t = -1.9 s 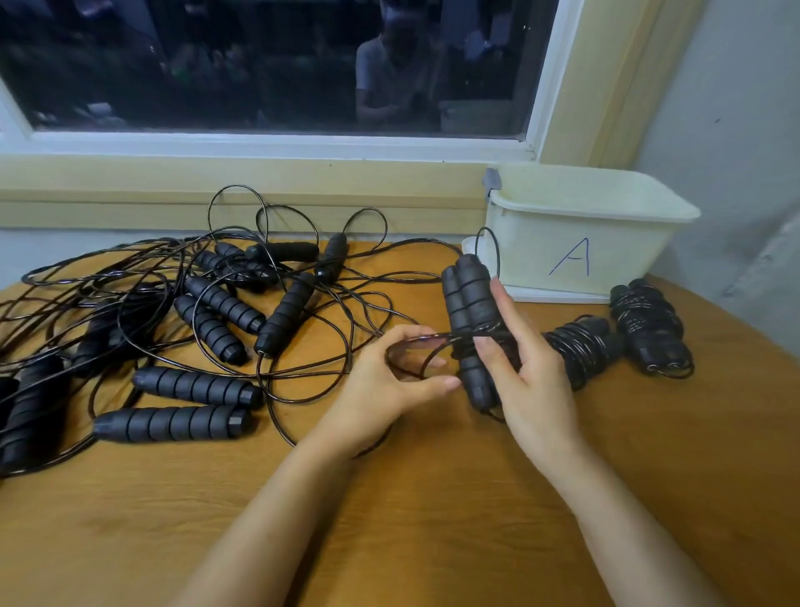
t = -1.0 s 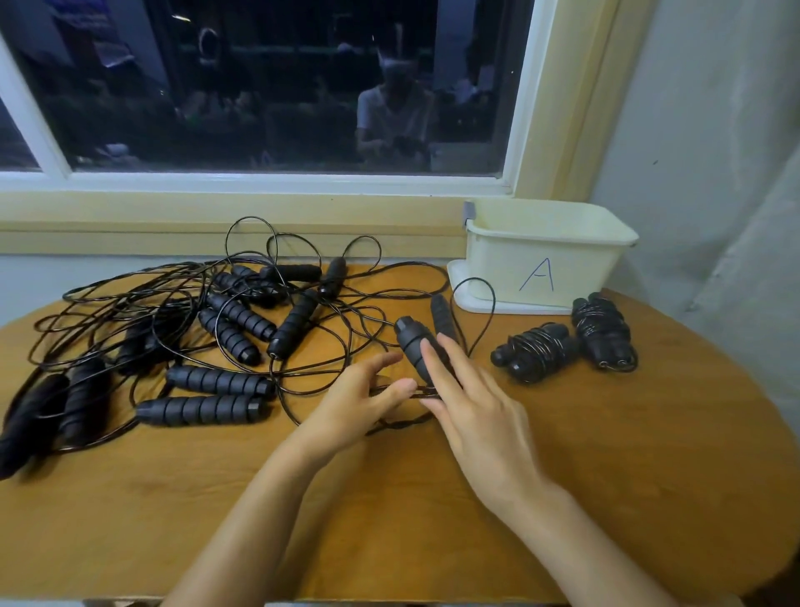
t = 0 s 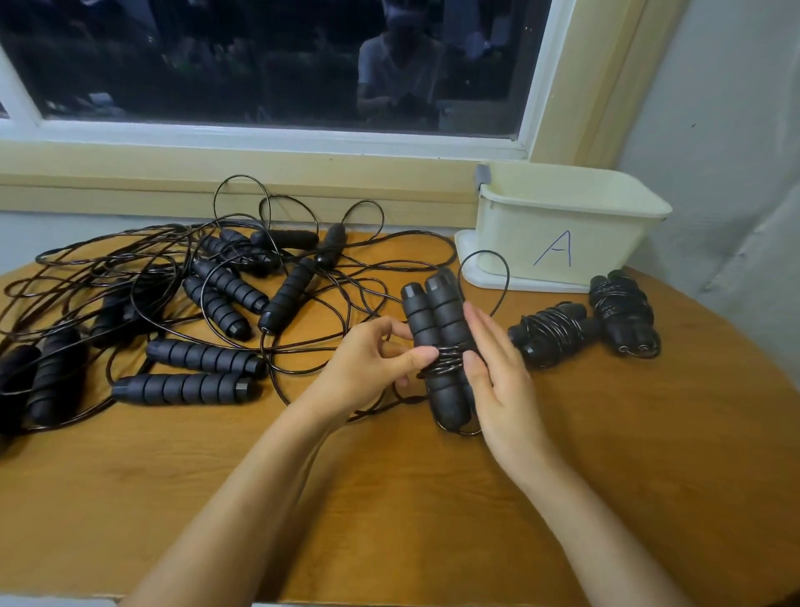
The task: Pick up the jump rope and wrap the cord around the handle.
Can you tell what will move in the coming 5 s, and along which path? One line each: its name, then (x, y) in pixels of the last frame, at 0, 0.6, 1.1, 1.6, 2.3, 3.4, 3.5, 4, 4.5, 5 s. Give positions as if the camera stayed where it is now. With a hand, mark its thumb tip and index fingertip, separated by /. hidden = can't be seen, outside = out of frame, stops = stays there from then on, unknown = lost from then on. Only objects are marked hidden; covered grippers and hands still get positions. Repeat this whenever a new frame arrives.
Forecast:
black jump rope with foam handles: (444, 354) (478, 327) (494, 345) (458, 337) (434, 327) (429, 319) (434, 320) (431, 318) (427, 318) (431, 323)
left hand: (436, 350)/(423, 339) (436, 382)/(447, 352) (436, 331)/(421, 310) (219, 239)/(258, 211) (413, 335)/(398, 296) (411, 307)/(426, 294) (414, 313)/(423, 291) (406, 316)/(410, 282) (407, 313)/(394, 280) (408, 321)/(399, 284)
right hand: (461, 347)/(464, 300) (461, 376)/(477, 297) (476, 380)/(517, 289) (444, 388)/(477, 299) (419, 360)/(456, 286) (384, 358)/(442, 282) (404, 349)/(450, 284) (432, 331)/(443, 285) (441, 325)/(447, 282) (452, 324)/(457, 281)

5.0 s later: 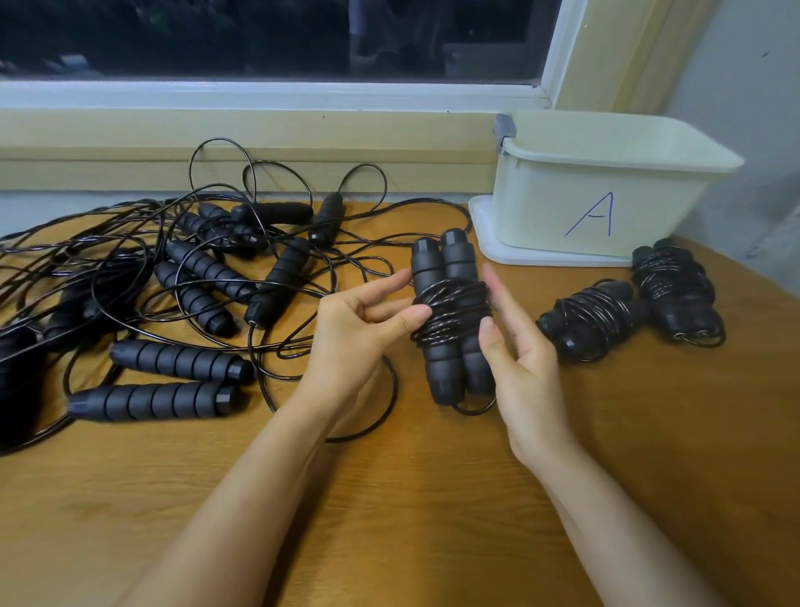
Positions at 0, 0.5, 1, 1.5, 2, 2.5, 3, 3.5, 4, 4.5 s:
black jump rope with foam handles: (451, 317) (451, 315) (462, 316) (457, 312) (446, 315) (447, 322) (453, 321) (450, 320) (472, 313) (456, 323)
left hand: (422, 315)/(409, 268) (427, 310)/(409, 265) (438, 317)/(424, 280) (417, 307)/(413, 270) (416, 305)/(425, 286) (427, 311)/(415, 293) (415, 305)/(411, 283) (425, 306)/(414, 296) (443, 317)/(445, 302) (416, 309)/(408, 282)
right hand: (478, 317)/(483, 264) (435, 339)/(480, 262) (426, 352)/(494, 262) (434, 338)/(479, 261) (439, 335)/(459, 264) (436, 338)/(467, 265) (466, 313)/(469, 266) (472, 319)/(477, 270) (445, 337)/(495, 265) (438, 343)/(460, 277)

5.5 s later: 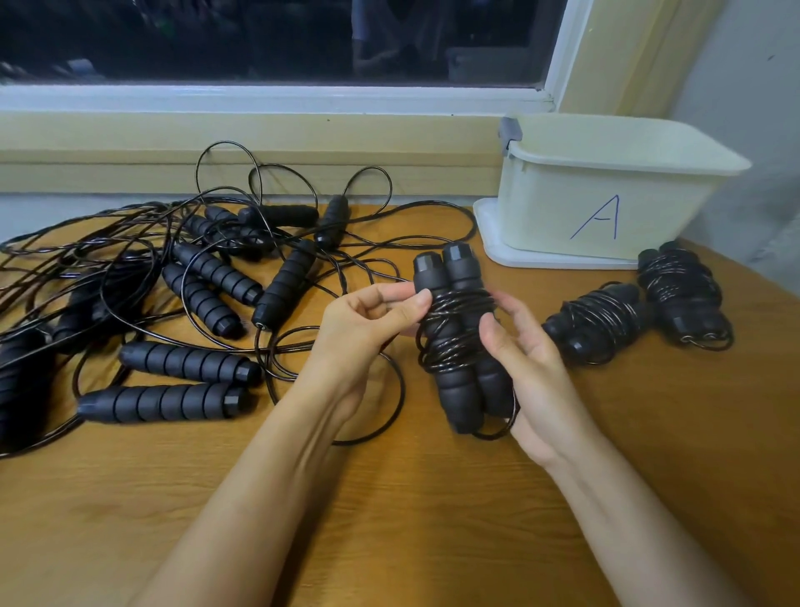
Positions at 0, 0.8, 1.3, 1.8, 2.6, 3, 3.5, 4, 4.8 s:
black jump rope with foam handles: (460, 335) (462, 318) (464, 320) (447, 321) (462, 329) (457, 328) (479, 315) (474, 314) (452, 336)
left hand: (433, 297)/(431, 292) (437, 310)/(427, 286) (429, 303)/(424, 278) (422, 297)/(432, 285) (432, 304)/(426, 291) (442, 314)/(427, 297) (453, 326)/(449, 282) (427, 303)/(433, 259) (424, 301)/(421, 287)
right hand: (480, 325)/(474, 284) (431, 347)/(486, 266) (453, 344)/(481, 270) (448, 340)/(466, 274) (466, 323)/(482, 265) (479, 324)/(479, 274) (461, 344)/(486, 270) (453, 342)/(486, 269) (434, 348)/(451, 276)

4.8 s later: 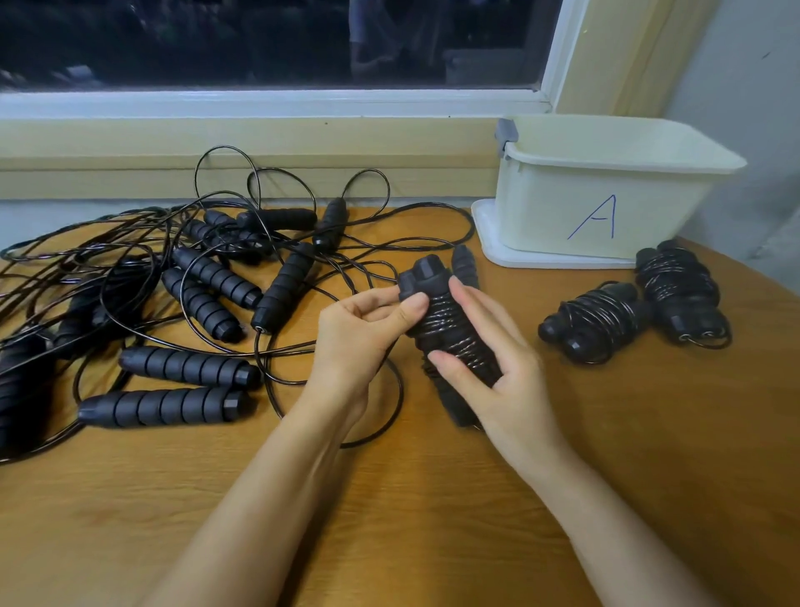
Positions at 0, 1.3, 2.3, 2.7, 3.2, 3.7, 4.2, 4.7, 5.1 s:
black jump rope with foam handles: (450, 338) (468, 335) (443, 351) (430, 349) (491, 330) (467, 333) (439, 346) (442, 348) (446, 331)
left hand: (422, 303)/(419, 289) (440, 320)/(430, 280) (395, 279)/(390, 317) (410, 320)/(422, 316) (450, 309)/(449, 361) (405, 276)/(410, 275) (409, 289)/(433, 328) (414, 295)/(425, 300) (366, 265)/(405, 269)
right hand: (431, 350)/(448, 278) (428, 366)/(463, 277) (430, 389)/(415, 320) (426, 373)/(421, 309) (467, 343)/(491, 268) (451, 358)/(459, 287) (407, 385)/(450, 280) (409, 392)/(439, 301) (430, 384)/(465, 285)

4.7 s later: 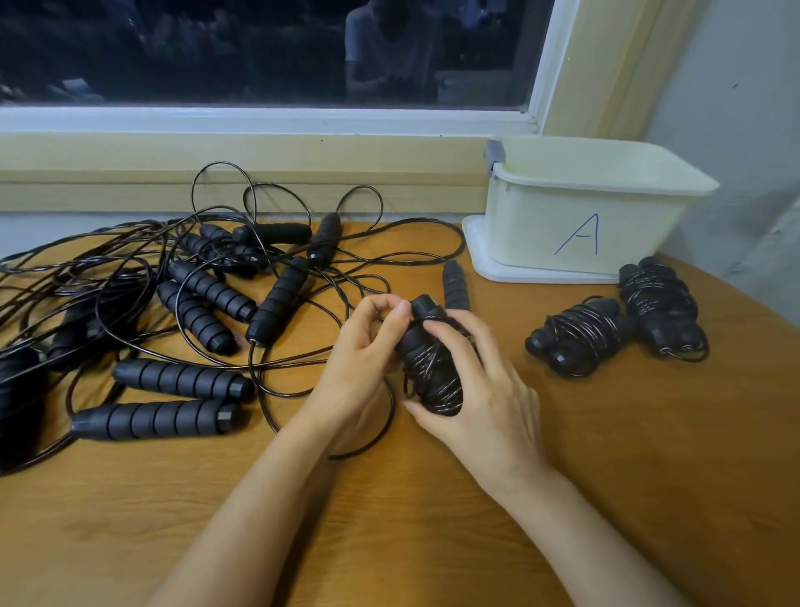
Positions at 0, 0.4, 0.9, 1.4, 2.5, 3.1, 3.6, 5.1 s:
black jump rope with foam handles: (432, 360) (437, 344) (660, 329) (592, 288) (634, 317) stops
bundled black jump rope: (580, 335) (580, 335) (594, 339) (553, 307) (590, 303) (574, 309) stops
black jump rope with foam handles: (455, 287) (455, 287) (455, 287) (455, 287) (455, 287) (448, 294) (440, 342) (457, 311)
left hand: (405, 308)/(416, 313) (358, 280)/(396, 283) (564, 392)/(592, 306) (576, 337)/(542, 274) (524, 311)/(512, 287) (288, 298)/(281, 262) (343, 236)/(371, 274) (402, 269)/(397, 273)
right hand: (400, 403)/(429, 315) (420, 396)/(454, 299) (616, 366)/(706, 296) (578, 312)/(635, 258) (561, 299)/(559, 269) (431, 296)/(450, 258) (447, 365)/(413, 312) (419, 308)/(425, 223)

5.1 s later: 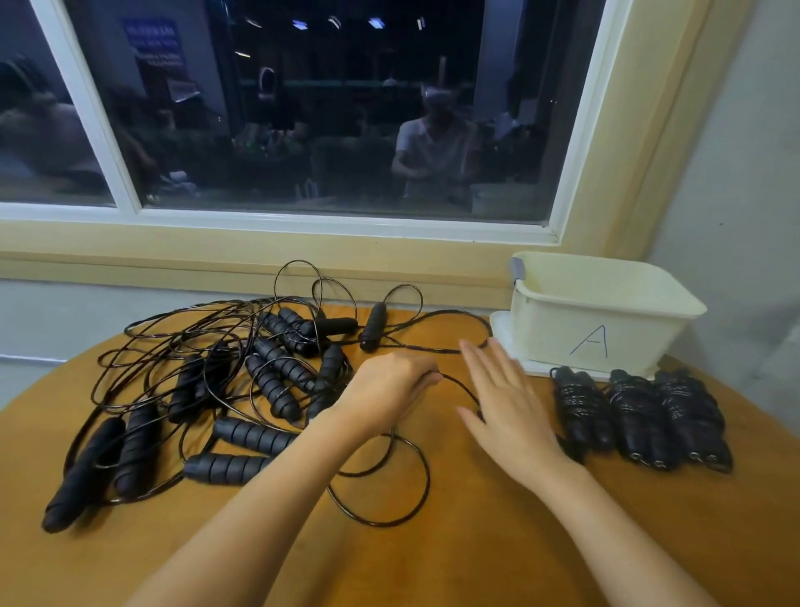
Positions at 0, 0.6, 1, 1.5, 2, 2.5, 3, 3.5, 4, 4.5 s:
black jump rope with foam handles: (481, 403) (474, 398) (485, 408) (466, 415) (459, 408) (457, 402) (449, 420) (453, 411) (460, 402) (473, 427)
left hand: (440, 367)/(436, 368) (381, 328)/(370, 343) (373, 342)/(361, 350) (378, 340)/(372, 352) (365, 341)/(357, 354) (334, 344)/(326, 353) (381, 349)/(361, 359) (369, 333)/(363, 354) (302, 314)/(302, 319) (387, 356)/(375, 357)
right hand: (452, 398)/(459, 334) (456, 332)/(461, 272) (459, 345)/(456, 327) (433, 351)/(435, 301) (442, 351)/(439, 311) (456, 326)/(457, 336) (402, 371)/(397, 318) (429, 358)/(437, 293) (486, 336)/(486, 341) (424, 344)/(418, 343)

